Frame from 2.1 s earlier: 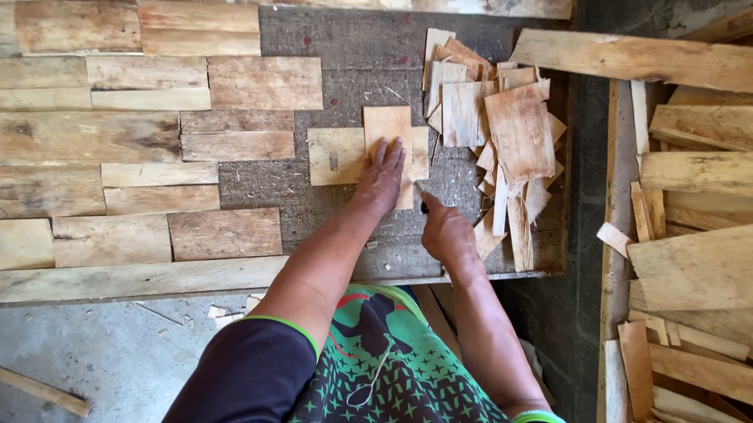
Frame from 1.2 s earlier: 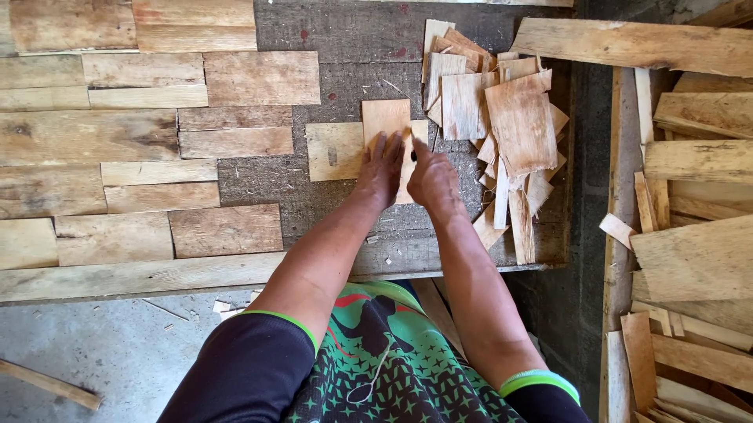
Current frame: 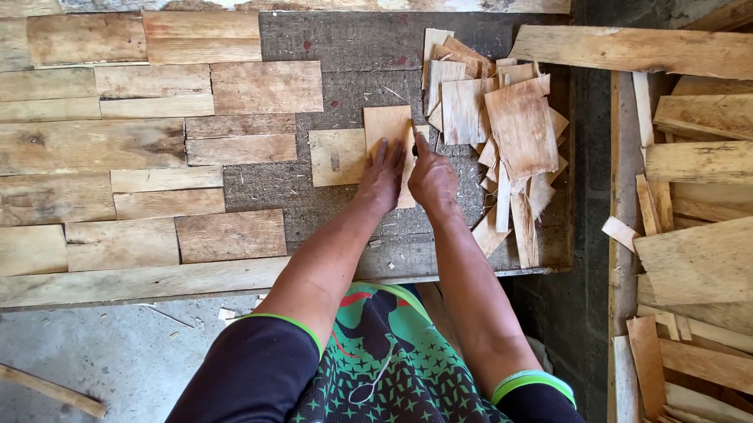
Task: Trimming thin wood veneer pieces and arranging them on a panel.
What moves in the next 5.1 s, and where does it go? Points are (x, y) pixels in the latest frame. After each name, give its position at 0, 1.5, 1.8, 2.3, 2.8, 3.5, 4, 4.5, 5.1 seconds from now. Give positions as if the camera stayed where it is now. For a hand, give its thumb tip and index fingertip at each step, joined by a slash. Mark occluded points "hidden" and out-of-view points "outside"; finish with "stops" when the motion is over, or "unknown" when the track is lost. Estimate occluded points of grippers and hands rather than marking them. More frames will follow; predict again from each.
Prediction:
orange-tan rectangular veneer piece: (389, 149) (389, 149) (389, 149) (396, 150) (414, 152) (445, 154) (457, 142) (392, 143) (402, 153)
yellowish veneer piece with dark mark: (351, 156) (351, 156) (351, 156) (353, 156) (366, 172) (384, 147) (389, 150) (364, 153) (372, 144)
red utility knife: (416, 146) (459, 175) (448, 174) (418, 162) (445, 168) (472, 180) (483, 171) (414, 154) (436, 168)
left hand: (384, 183)/(404, 145) (391, 200)/(407, 152) (397, 184)/(396, 147) (329, 179)/(312, 168) (338, 193)/(339, 192) (346, 201)/(349, 200) (356, 196)/(354, 188) (357, 197)/(357, 187) (368, 191)/(357, 187)
right hand: (431, 169)/(425, 137) (459, 211)/(461, 175) (426, 202)/(431, 184) (372, 200)/(418, 160) (394, 212)/(437, 165) (414, 212)/(461, 176) (425, 201)/(470, 166) (366, 195)/(408, 155) (386, 206)/(424, 168)

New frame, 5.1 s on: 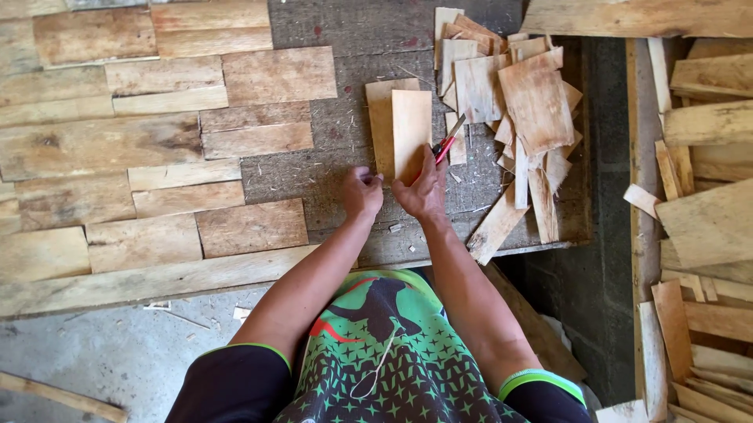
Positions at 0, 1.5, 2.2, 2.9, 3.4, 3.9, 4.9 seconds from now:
orange-tan rectangular veneer piece: (412, 136) (456, 154) (418, 141) (471, 151) (432, 139) (394, 137) (394, 144)
yellowish veneer piece with dark mark: (381, 127) (396, 148) (390, 151) (396, 142) (396, 142) (416, 116) (418, 121)
red utility knife: (446, 145) (477, 181) (444, 162) (479, 171) (455, 165) (419, 145) (432, 151)
left hand: (379, 174)/(368, 170) (384, 86)/(398, 77) (363, 176)/(364, 164) (359, 188)/(361, 177) (358, 189)/(361, 179) (379, 153)/(371, 146) (367, 131)/(374, 112)
right hand: (398, 184)/(434, 145) (428, 199)/(471, 170) (405, 191)/(429, 154) (457, 190)/(471, 157) (417, 191)/(443, 154) (377, 183)/(414, 144) (394, 200)/(420, 148)

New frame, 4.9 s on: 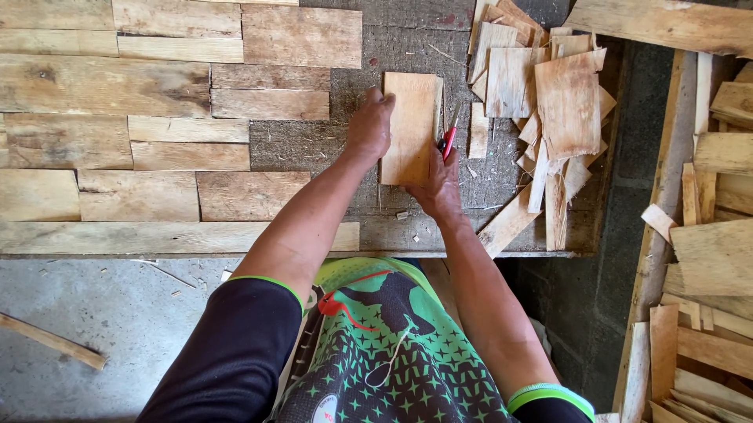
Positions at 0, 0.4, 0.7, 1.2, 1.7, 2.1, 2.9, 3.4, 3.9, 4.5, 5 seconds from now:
left hand: (380, 110)/(390, 91) (380, 114)/(382, 102) (381, 93)/(379, 106) (371, 100)/(392, 72) (381, 108)/(395, 73) (377, 103)/(376, 91) (375, 110)/(378, 92) (371, 99)/(375, 76) (380, 84)/(390, 66) (374, 90)/(380, 58) (373, 90)/(377, 57)

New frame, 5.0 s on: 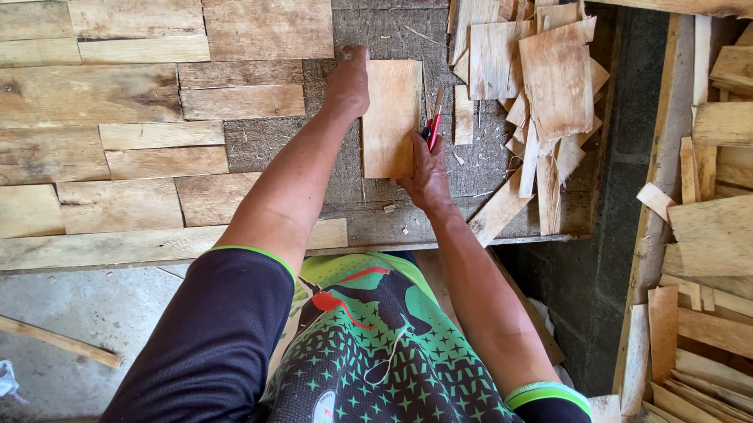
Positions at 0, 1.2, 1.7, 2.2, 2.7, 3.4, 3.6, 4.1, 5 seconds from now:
red utility knife: (433, 129) (436, 131) (436, 131) (436, 132) (438, 132) (436, 133) (444, 135) (425, 109) (421, 94)
left hand: (353, 82)/(356, 45) (362, 80)/(370, 54) (358, 84)/(362, 46) (356, 84)/(360, 47) (365, 129)/(354, 105) (386, 124)/(385, 101) (374, 134)/(387, 104) (389, 167)/(405, 108) (380, 147)/(410, 109)
right hand: (388, 183)/(417, 129) (390, 186)/(417, 131) (389, 186)/(416, 131) (388, 186)/(416, 130) (392, 185)/(421, 131) (392, 187)/(419, 133) (399, 178)/(424, 132) (426, 134)/(438, 93) (427, 129)/(417, 92)

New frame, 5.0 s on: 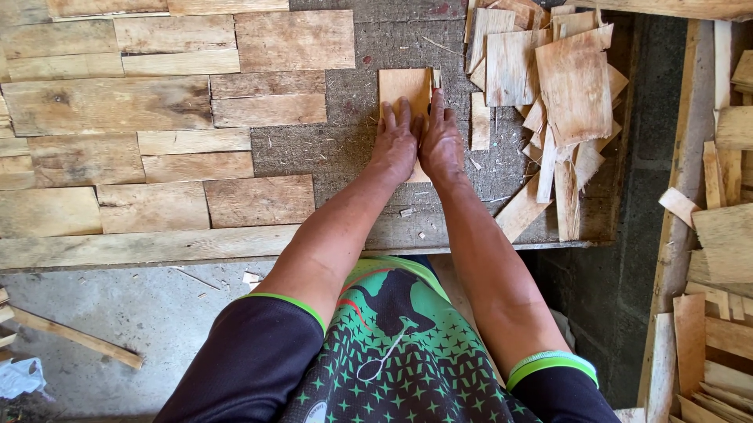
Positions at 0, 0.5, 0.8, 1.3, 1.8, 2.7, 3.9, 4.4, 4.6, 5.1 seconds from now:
red utility knife: (432, 99) (429, 105) (430, 107) (431, 112) (432, 120) (432, 141) (432, 176) (433, 197) (434, 206) (470, 182)
thin narrow veneer strip: hidden hidden hidden hidden hidden hidden hidden (437, 123) (440, 134) (457, 137)
left hand: (392, 150)/(421, 114) (408, 172)/(420, 112) (409, 173)/(419, 110) (404, 169)/(419, 110) (409, 172)/(419, 110) (407, 172)/(420, 107) (416, 165)/(418, 107) (421, 178)/(419, 108) (413, 177)/(419, 108) (414, 178)/(422, 112)
right hand: (439, 132)/(428, 97) (442, 132)/(430, 100) (446, 139)/(427, 108) (440, 148)/(442, 103) (445, 159)/(441, 110) (445, 176)/(441, 132) (444, 211)/(442, 167) (444, 234)/(442, 188) (440, 249)/(442, 202) (464, 220)/(471, 176)

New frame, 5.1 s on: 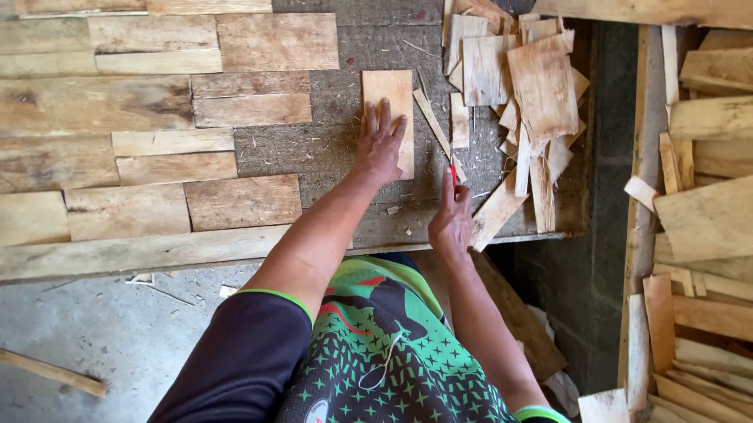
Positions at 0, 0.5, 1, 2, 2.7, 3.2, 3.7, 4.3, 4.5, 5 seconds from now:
orange-tan rectangular veneer piece: (388, 123) (388, 123) (391, 117) (482, 90) (485, 72) stops
yellowish veneer piece with dark mark: hidden hidden hidden (307, 172) (277, 156) (256, 167) (248, 158) (244, 158) stops
left hand: (397, 175)/(402, 111) (376, 166)/(362, 154) (372, 162)/(373, 155) (389, 181)/(385, 167) (396, 213)/(395, 204) (236, 181)/(235, 160) (255, 175)/(252, 152) (261, 173)/(258, 153) stops
right hand: (448, 214)/(453, 171) (426, 174)/(435, 145) (414, 157)/(423, 149) (478, 136)/(483, 132) (394, 122)/(393, 134) (362, 126)/(365, 137) (358, 123)/(362, 135) (355, 121)/(362, 127) (354, 126)/(366, 120) (353, 124)/(366, 117)

